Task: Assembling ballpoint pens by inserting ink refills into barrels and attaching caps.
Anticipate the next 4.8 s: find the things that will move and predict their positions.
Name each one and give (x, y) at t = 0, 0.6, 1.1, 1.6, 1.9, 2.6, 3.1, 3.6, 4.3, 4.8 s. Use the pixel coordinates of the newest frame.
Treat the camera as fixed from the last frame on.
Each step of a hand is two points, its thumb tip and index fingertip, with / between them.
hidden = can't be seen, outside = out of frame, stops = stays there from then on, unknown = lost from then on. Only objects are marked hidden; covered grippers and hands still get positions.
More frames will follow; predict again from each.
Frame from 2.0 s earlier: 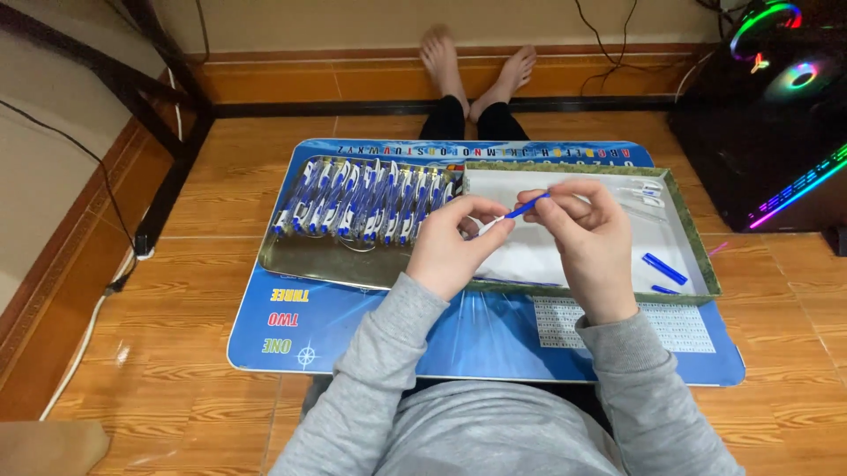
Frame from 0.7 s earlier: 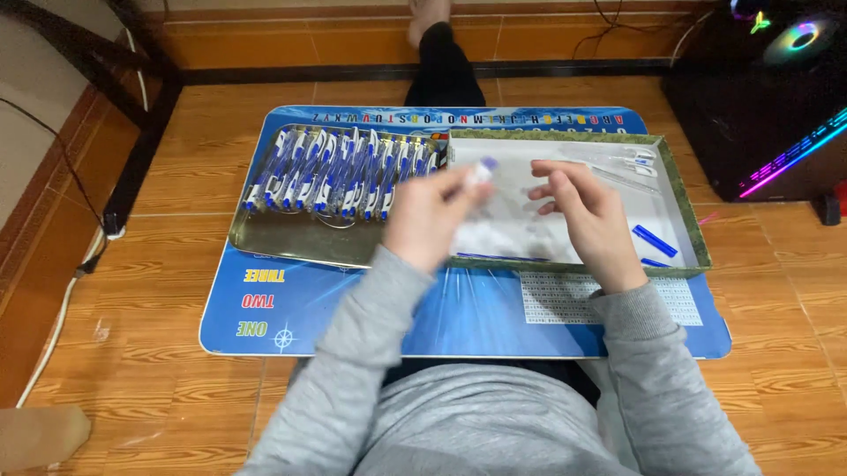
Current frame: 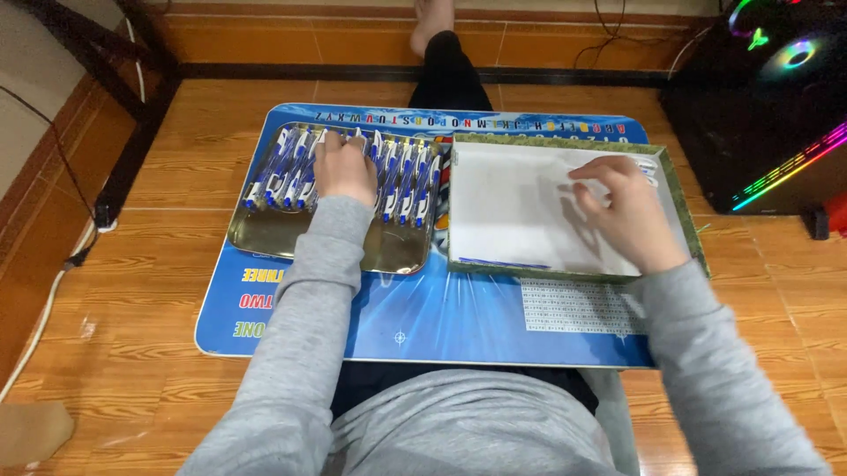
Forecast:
clear pen barrel with white clip: (608, 184) (598, 185) (545, 150) (475, 218) (472, 210) (471, 210) (462, 197) (433, 199) (438, 205) (436, 207)
small metal spring: hidden hidden hidden (454, 159) hidden hidden hidden (489, 171) (493, 174) hidden
left hand: (365, 159)/(361, 146) (384, 143)/(364, 135) (500, 166)/(495, 142) (500, 188)/(505, 199) (502, 195)/(504, 210) (502, 196)/(504, 210) (490, 184)/(490, 156) (482, 176)/(481, 173) (494, 187)/(499, 178) (487, 181)/(493, 176)
right hand: (578, 190)/(571, 175) (603, 193)/(603, 179) (559, 179)/(551, 162) (462, 188)/(451, 177) (452, 188)/(457, 172) (464, 169)/(472, 168) (492, 156)/(493, 154) (502, 181)/(496, 168) (503, 178)/(495, 168) (491, 265)/(490, 250)

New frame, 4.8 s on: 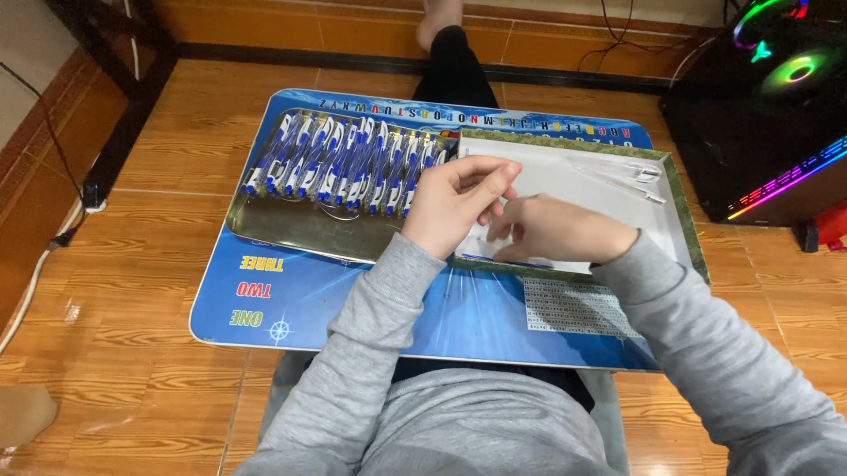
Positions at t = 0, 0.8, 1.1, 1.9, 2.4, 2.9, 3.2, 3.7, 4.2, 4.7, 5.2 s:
clear pen barrel with white clip: (463, 193) (456, 185) (440, 197) (462, 203) (469, 206) (474, 201) (466, 196) (465, 197) (466, 197) (477, 206) (496, 204)
blue ink refill: (498, 259) (506, 262) (530, 201) (557, 202) (579, 145) (543, 166) hidden hidden hidden hidden hidden
blue pen cap: hidden hidden hidden (646, 245) (646, 245) (646, 245) (646, 245) (646, 245) (641, 250) (637, 200) (574, 174)
left hand: (508, 171)/(513, 167) (500, 165)/(504, 163) (483, 181)/(485, 174) (515, 198)/(507, 187) (521, 199)/(517, 191) (522, 188)/(515, 179) (511, 183)/(508, 174) (511, 185)/(508, 176) (510, 186)/(508, 180) (525, 197)/(523, 186) (541, 201)/(542, 197)
right hand: (502, 258)/(501, 242) (498, 266)/(504, 262) (535, 210)/(523, 204) (552, 204)/(541, 202) (603, 130)/(604, 121) (556, 169)/(540, 156) (607, 222)/(613, 217) (637, 249)/(640, 280) (637, 269)/(647, 254) (629, 224)/(636, 201) (574, 187)/(591, 158)

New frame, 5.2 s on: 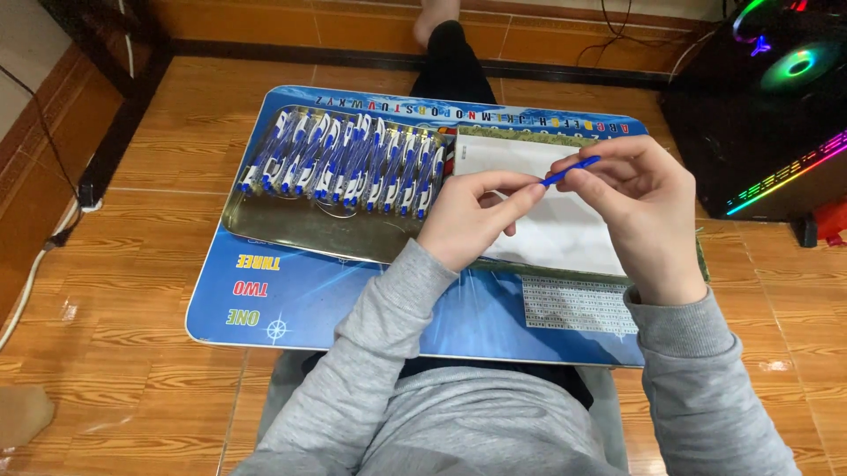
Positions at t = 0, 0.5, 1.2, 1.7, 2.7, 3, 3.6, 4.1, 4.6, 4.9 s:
clear pen barrel with white clip: (492, 201) (494, 198) (502, 205) (508, 206) (370, 122) (365, 127) hidden hidden hidden hidden
blue pen cap: (570, 169) (583, 158) (570, 177) (566, 182) (392, 101) (386, 104) hidden hidden hidden hidden
clear pen barrel with white clip: (619, 179) (619, 179) (619, 179) (619, 179) (619, 179) (619, 179) (606, 170) (596, 163) (579, 141) (528, 152)
left hand: (538, 197)/(540, 193) (536, 198)/(543, 190) (541, 204)/(544, 200) (540, 208)/(538, 201) (384, 111)/(381, 106) (372, 126)/(370, 106) (380, 130)/(374, 116) (408, 137)/(411, 129) (467, 150)/(472, 142) (522, 172)/(525, 156)
right hand: (572, 183)/(589, 153) (586, 169)/(577, 140) (562, 186)/(547, 186) (565, 189)/(580, 175) (564, 176)/(545, 171) (551, 193)/(540, 177) (596, 170)/(598, 147) (590, 170)/(588, 158) (581, 152)/(593, 137) (575, 130)/(575, 125)

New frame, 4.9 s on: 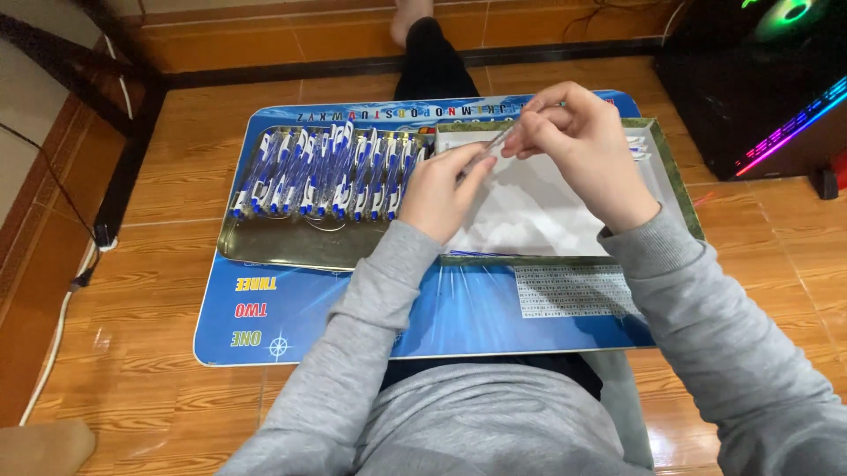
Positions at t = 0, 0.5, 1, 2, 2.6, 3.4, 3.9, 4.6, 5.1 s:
clear pen barrel with white clip: (492, 144) (409, 168) (424, 166) (497, 175) (438, 172) (439, 182) (428, 187) (417, 185) (419, 186)
small metal spring: (446, 147) (446, 147) (464, 147) (530, 146) (487, 144) (480, 158) hidden hidden hidden
left hand: (487, 165)/(490, 149) (423, 183)/(446, 201) (429, 191)/(446, 181) (524, 162)/(535, 162) (479, 154)/(498, 150) (478, 168)/(496, 160) (467, 172)/(486, 161) (457, 164)/(469, 151) (458, 168)/(470, 155)
right hand: (529, 119)/(529, 114) (454, 174)/(452, 155) (442, 161)/(444, 154) (537, 138)/(532, 129) (492, 144)/(483, 133) (487, 152)/(471, 147) (484, 155)/(465, 131) (467, 254)/(465, 256) (477, 262)/(472, 255)

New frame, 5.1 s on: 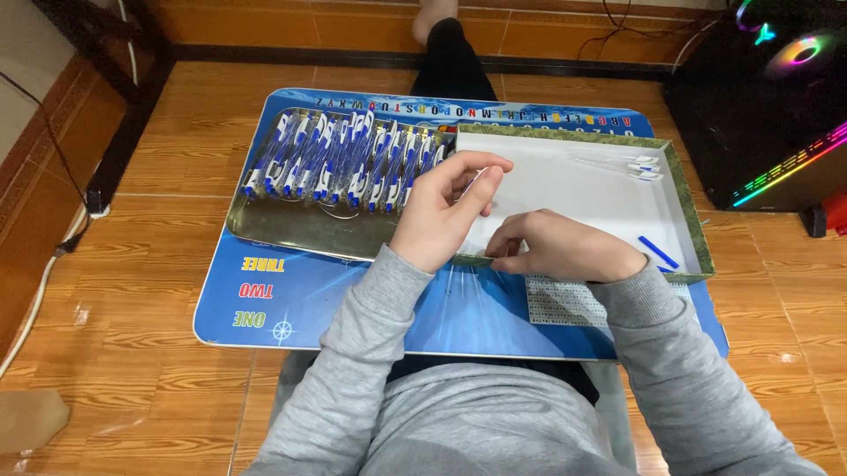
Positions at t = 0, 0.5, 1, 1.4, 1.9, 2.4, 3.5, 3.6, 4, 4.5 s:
clear pen barrel with white clip: (466, 189) (435, 193) (450, 211) (448, 213) (473, 226) (455, 203) (469, 223) stops
blue ink refill: (507, 262) (521, 222) (536, 223) (537, 219) (530, 218) hidden hidden hidden hidden hidden
blue pen cap: (658, 253) (658, 253) (658, 253) (658, 253) (658, 253) (658, 253) (658, 253) (658, 253) (655, 268) (661, 276)
left hand: (498, 173)/(509, 160) (471, 186)/(474, 182) (497, 210)/(505, 198) (498, 215)/(501, 208) (515, 225)/(512, 221) (491, 191)/(498, 187) (507, 215)/(507, 215) stops
right hand: (499, 268)/(493, 260) (524, 234)/(510, 222) (546, 223)/(527, 218) (550, 217)/(532, 212) (548, 218)/(535, 218) (559, 269)/(562, 236) (586, 278)/(592, 245) (618, 291)/(625, 247) (639, 296)/(628, 254) (655, 293)/(644, 280)

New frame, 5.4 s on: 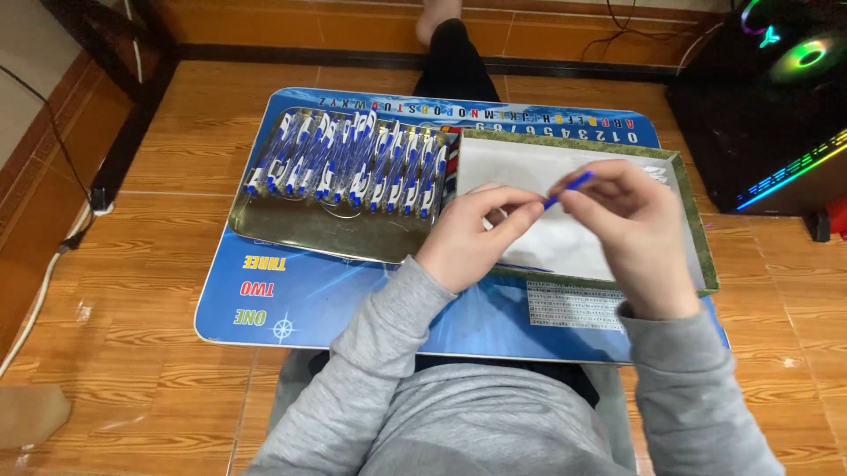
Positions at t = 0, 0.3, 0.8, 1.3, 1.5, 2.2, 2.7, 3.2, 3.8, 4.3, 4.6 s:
clear pen barrel with white clip: (491, 221) (484, 218) (491, 221) (553, 219) (519, 193) (371, 142) (362, 145) stops
blue pen cap: (568, 189) (552, 182) (548, 194) (585, 201) (548, 177) hidden hidden hidden hidden hidden hidden
clear pen barrel with white clip: (631, 175) (631, 175) (631, 175) (631, 175) (631, 175) (631, 175) (613, 183) (599, 189) (604, 191) (593, 195) (607, 227)
left hand: (534, 215)/(539, 208) (528, 211)/(531, 203) (530, 219)/(534, 210) (585, 223)/(579, 204) (545, 198)/(538, 187) (390, 191)/(397, 165) (415, 191)/(412, 181) (427, 191)/(429, 183) (498, 278)/(495, 272) (513, 273)/(500, 266) (511, 275)/(500, 265)
right hand: (567, 206)/(575, 182) (552, 199)/(558, 171) (563, 195)/(574, 185) (631, 202)/(604, 163) (630, 209)/(613, 185) (600, 223)/(593, 203) (594, 198)/(595, 173) (597, 193)/(599, 185) (600, 189)/(598, 179) (579, 205)/(579, 189) (622, 229)/(610, 224)

